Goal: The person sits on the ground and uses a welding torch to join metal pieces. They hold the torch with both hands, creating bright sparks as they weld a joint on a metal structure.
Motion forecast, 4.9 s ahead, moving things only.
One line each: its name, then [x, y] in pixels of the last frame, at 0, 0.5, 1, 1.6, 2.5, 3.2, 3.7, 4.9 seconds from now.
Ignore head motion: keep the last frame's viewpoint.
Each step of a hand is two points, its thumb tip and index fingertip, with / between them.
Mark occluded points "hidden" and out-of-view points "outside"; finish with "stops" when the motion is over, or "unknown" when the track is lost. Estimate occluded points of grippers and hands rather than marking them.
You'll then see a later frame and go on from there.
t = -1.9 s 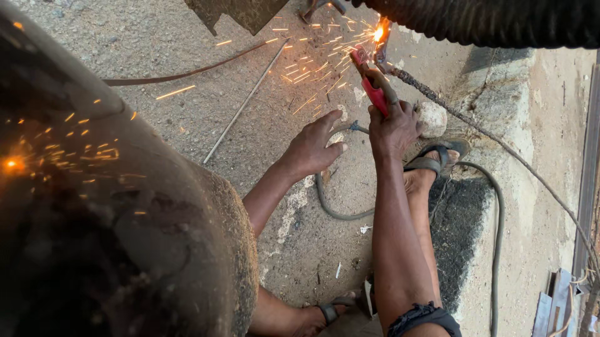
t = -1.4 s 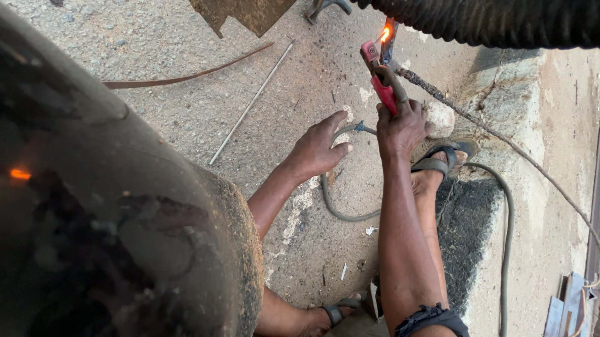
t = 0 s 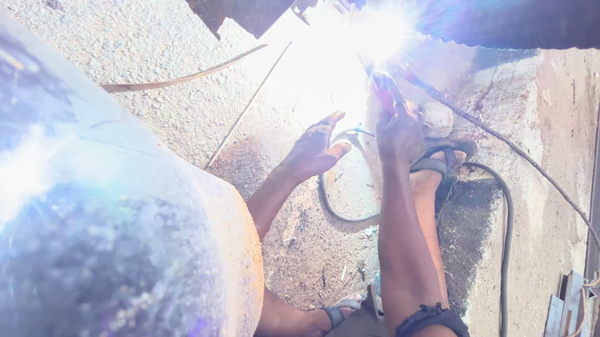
right hand: [381, 109]/[395, 95] [375, 114]/[391, 98] [378, 113]/[392, 99] [376, 116]/[392, 95] [381, 111]/[389, 92] [377, 115]/[392, 98] [378, 114]/[392, 96] [383, 102]/[391, 83]

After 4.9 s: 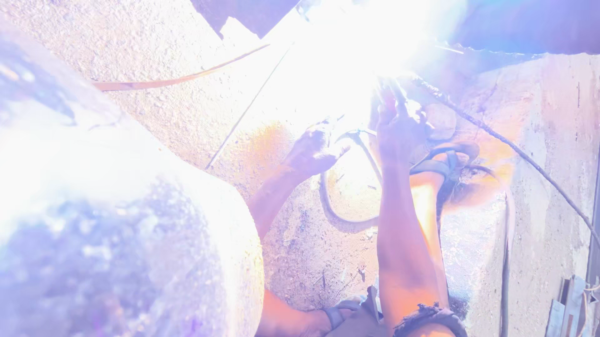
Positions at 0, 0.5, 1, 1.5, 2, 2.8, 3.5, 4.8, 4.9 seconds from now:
red welding electrode holder: [384, 97] [380, 84] [385, 85] [382, 84] [382, 89] [381, 86] [386, 85] stops
right hand: [386, 102]/[394, 83] [378, 109]/[395, 92] [383, 107]/[399, 89] [381, 108]/[397, 90] [380, 112]/[395, 96] [380, 110]/[396, 87] [384, 106]/[400, 88] stops

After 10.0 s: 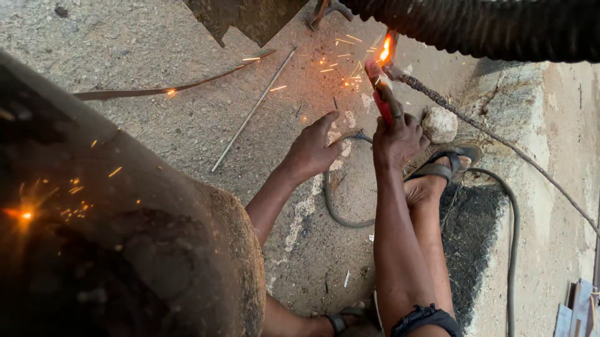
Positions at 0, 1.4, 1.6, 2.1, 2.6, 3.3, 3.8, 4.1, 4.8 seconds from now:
red welding electrode holder: [381, 98] [387, 107] [389, 109] [389, 105] [394, 112] [387, 100] stops
left hand: [341, 145]/[333, 111] [343, 147]/[334, 112] [343, 146]/[335, 112] [326, 133]/[319, 112] [309, 121]/[298, 105] stops
right hand: [380, 120]/[396, 99] [388, 117]/[399, 102] [384, 125]/[397, 109] [384, 124]/[401, 119] [386, 120]/[405, 111] [383, 119]/[399, 92] [380, 122]/[397, 111] [380, 123]/[396, 116] [384, 123]/[396, 97]

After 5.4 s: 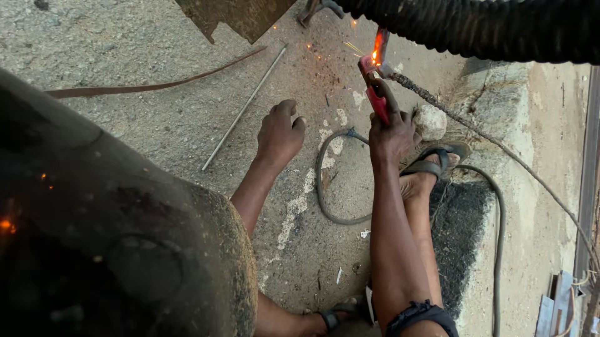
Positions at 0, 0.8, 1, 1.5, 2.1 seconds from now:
left hand: [304, 117]/[294, 100] [300, 120]/[289, 103] [300, 120]/[289, 102] [295, 116]/[283, 101] [290, 112]/[277, 95]

